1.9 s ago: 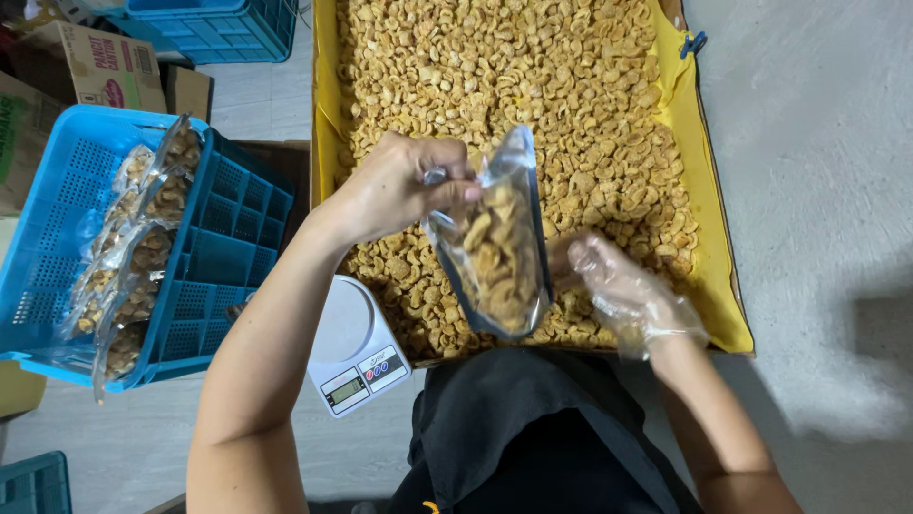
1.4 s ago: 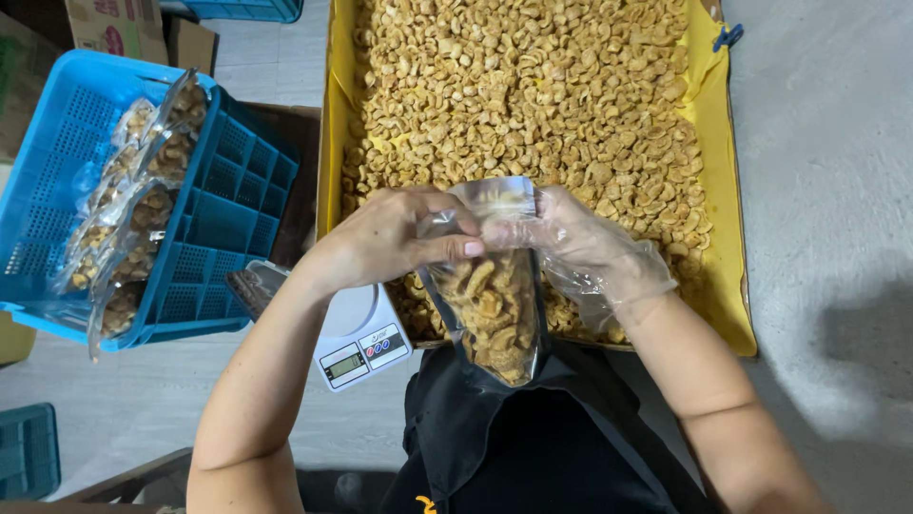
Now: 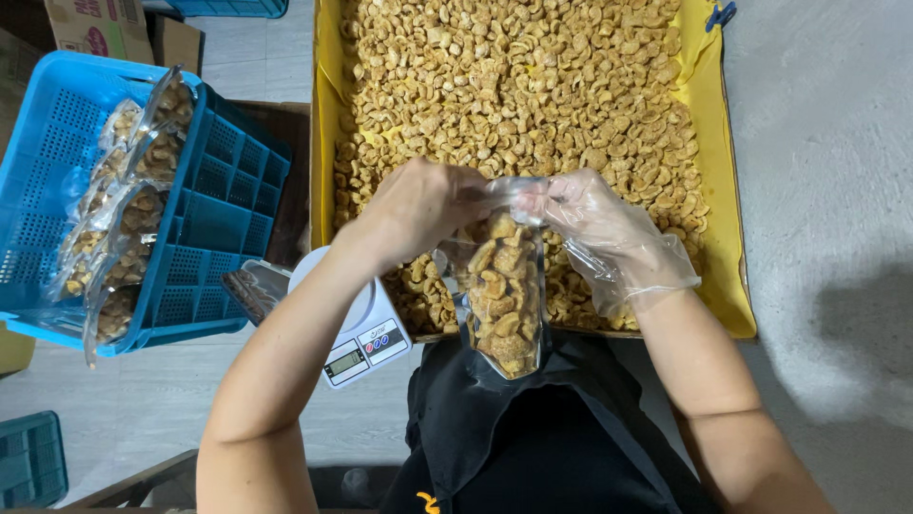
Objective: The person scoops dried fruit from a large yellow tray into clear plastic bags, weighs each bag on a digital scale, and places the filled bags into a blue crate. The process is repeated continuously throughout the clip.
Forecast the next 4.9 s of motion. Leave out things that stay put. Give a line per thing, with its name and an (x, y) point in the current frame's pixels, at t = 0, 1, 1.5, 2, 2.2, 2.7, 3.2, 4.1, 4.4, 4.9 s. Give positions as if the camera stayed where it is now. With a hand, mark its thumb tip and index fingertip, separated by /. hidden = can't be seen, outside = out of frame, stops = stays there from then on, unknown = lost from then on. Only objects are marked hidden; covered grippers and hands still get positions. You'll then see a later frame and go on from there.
clear plastic pouch of dried fruit: (501, 283) (480, 292) (114, 264) (46, 311) (84, 309) (59, 316) stops
clear plastic pouch with silver back: hidden hidden hidden hidden hidden (240, 301) (253, 291) (475, 197) (495, 183) (487, 186)
left hand: (488, 203)/(488, 193) (430, 235)/(428, 217) (25, 265)/(90, 257) (15, 328)/(10, 296) (70, 325)/(60, 300) (195, 316)/(200, 312) (246, 295)/(244, 304) (488, 240)/(476, 242) (469, 218)/(473, 223) (478, 227)/(483, 213)
right hand: (517, 208)/(509, 210) (477, 209)/(470, 205) (417, 185)/(406, 173) (401, 216)/(403, 213) (403, 223)/(405, 222) (407, 228)/(406, 227) (452, 246)/(451, 243) (489, 231)/(482, 232) (503, 220)/(489, 228) (488, 221)/(485, 233)

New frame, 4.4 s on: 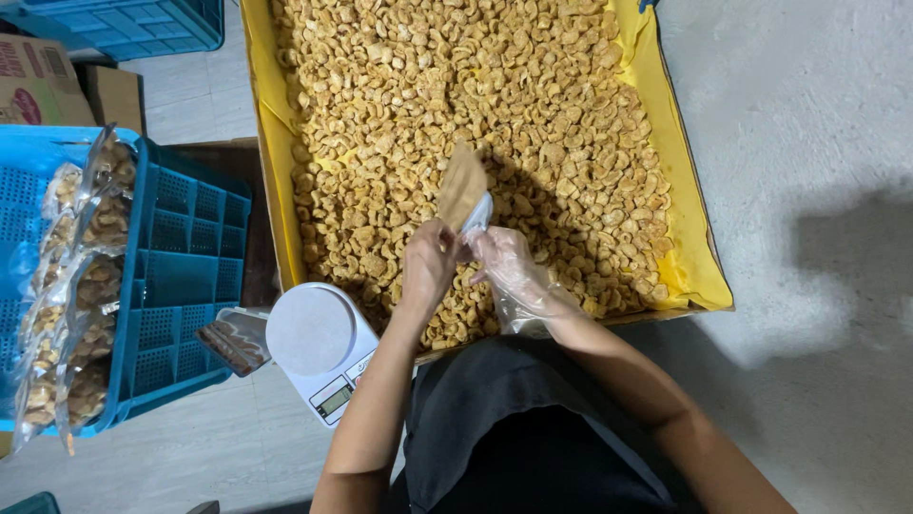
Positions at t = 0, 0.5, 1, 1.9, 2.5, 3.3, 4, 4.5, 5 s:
clear plastic pouch with silver back: (464, 197) (456, 200) (451, 198) (447, 246) (448, 248) (462, 217) (350, 237) (371, 226) (382, 223)
left hand: (443, 234)/(448, 239) (454, 242)/(457, 228) (437, 250)/(417, 220) (386, 244)/(384, 251) (389, 234)/(394, 242) (452, 245)/(458, 232) (331, 274)/(316, 217) (346, 267)/(336, 209) (359, 261)/(353, 205)
right hand: (478, 234)/(465, 243) (462, 234)/(462, 247) (451, 216)/(453, 223) (502, 240)/(510, 219) (493, 255)/(494, 266) (475, 224)/(469, 219) (572, 187)/(560, 173) (481, 231)/(483, 194) (520, 189)/(518, 182)

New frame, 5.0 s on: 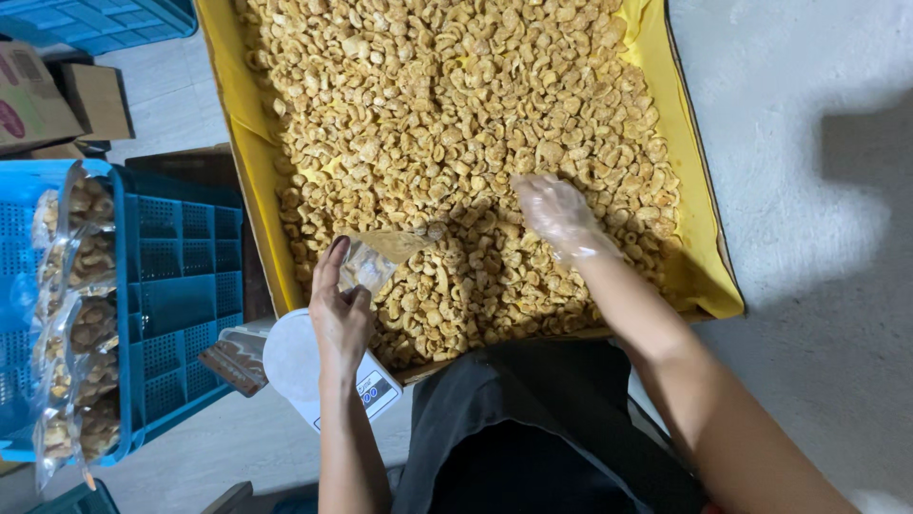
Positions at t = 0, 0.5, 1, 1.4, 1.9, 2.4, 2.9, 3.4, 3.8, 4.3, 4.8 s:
clear plastic pouch with silver back: (377, 257) (372, 268) (379, 276) (361, 288) (343, 270) (359, 277) (348, 287) (352, 279) (367, 267) (384, 253) (391, 263)
left hand: (356, 296)/(345, 239) (353, 310)/(340, 250) (362, 312)/(348, 255) (346, 331)/(325, 276) (324, 326)/(291, 280) (342, 319)/(320, 266) (332, 324)/(308, 276) (334, 316)/(315, 269) (347, 306)/(329, 260) (357, 289)/(344, 240) (364, 295)/(351, 246)
right hand: (527, 196)/(525, 187) (533, 207)/(526, 195) (545, 199)/(532, 197) (542, 196)/(534, 192) (559, 220)/(549, 217) (588, 235)/(579, 227) (553, 232)/(547, 225) (606, 214)/(614, 203) (664, 195)/(686, 191) (614, 249)/(631, 207) (556, 238)/(551, 242)

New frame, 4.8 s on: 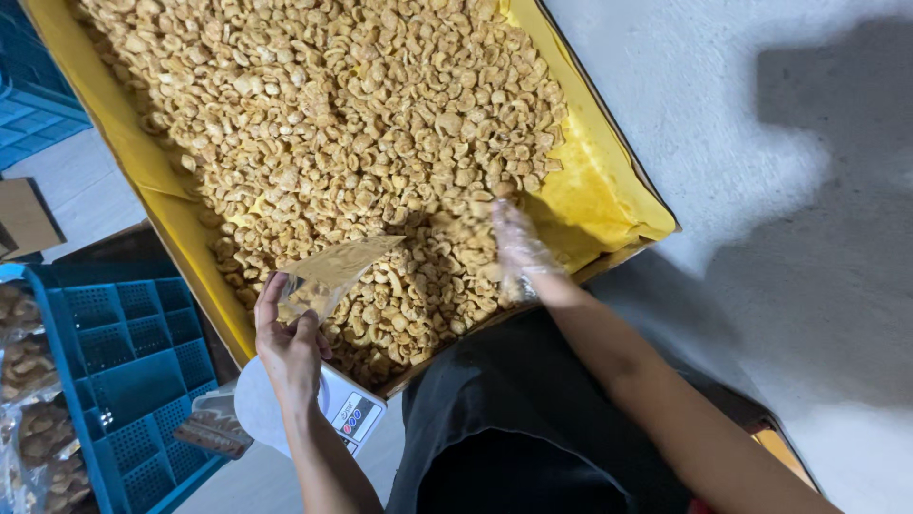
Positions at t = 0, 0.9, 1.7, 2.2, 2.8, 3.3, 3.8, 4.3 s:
clear plastic pouch with silver back: (327, 278) (326, 287) (332, 297) (380, 270) (364, 255) (349, 271) (287, 318) (289, 326)
left hand: (309, 316)/(281, 274) (304, 328)/(279, 284) (315, 340)/(293, 287) (385, 289)/(345, 245) (385, 280)/(336, 239) (351, 290)/(331, 255) (291, 357)/(260, 311) (290, 359)/(257, 313)
right hand: (487, 208)/(481, 212) (592, 199)/(596, 198) (441, 261)/(452, 218) (411, 206)/(389, 174) (333, 238)/(328, 185) (358, 144)/(359, 155) (375, 228)/(403, 183) (380, 263)/(368, 242)

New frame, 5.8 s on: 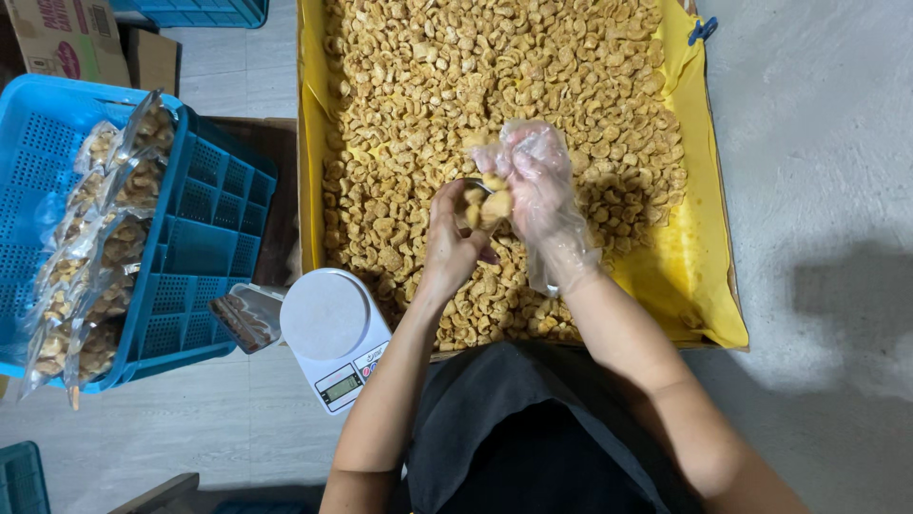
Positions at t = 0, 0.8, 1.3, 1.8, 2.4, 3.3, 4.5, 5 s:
clear plastic pouch with silver back: (478, 206) (426, 226) (391, 238) (407, 257) (468, 251) stops
left hand: (478, 240)/(464, 183) (417, 247)/(412, 198) (381, 268)/(373, 212) (393, 281)/(385, 230) (468, 254)/(466, 234) (465, 251)/(469, 223) (463, 258)/(469, 225) (454, 249)/(452, 221)
right hand: (517, 154)/(514, 132) (525, 257)/(540, 250) (501, 261)/(505, 254) (518, 244)/(514, 225) (498, 235)/(491, 223) (478, 242)/(474, 235) (477, 242)/(481, 242) (610, 252)/(613, 260)

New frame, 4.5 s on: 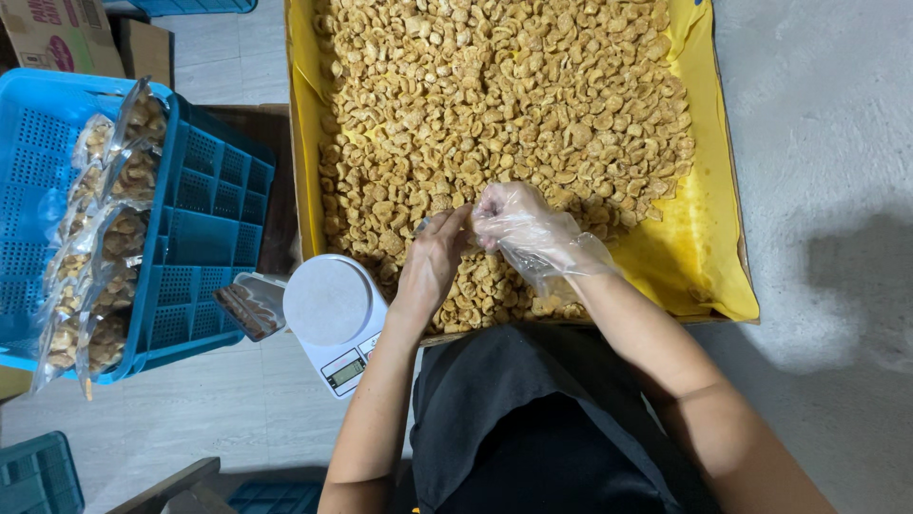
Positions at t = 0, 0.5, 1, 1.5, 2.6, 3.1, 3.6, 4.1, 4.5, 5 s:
clear plastic pouch with silver back: (459, 231) (463, 232) (466, 232) (447, 233) (414, 228) (443, 211) (430, 223) (402, 233) (417, 218) (457, 198)
left hand: (462, 237)/(466, 203) (451, 229)/(449, 200) (459, 227)/(452, 197) (424, 241)/(425, 224) (400, 250)/(396, 200) (446, 237)/(433, 191) (408, 237)/(414, 188) (386, 256)/(381, 204) (415, 244)/(398, 192) (452, 223)/(446, 170)
right hand: (475, 220)/(479, 220) (615, 227)/(618, 236) (561, 207)/(565, 207) (487, 191)/(479, 181) (492, 247)/(489, 218) (455, 149)/(445, 121) (531, 151)/(525, 138) (471, 268)/(471, 260) (481, 214)/(477, 184) (472, 137)/(467, 115)

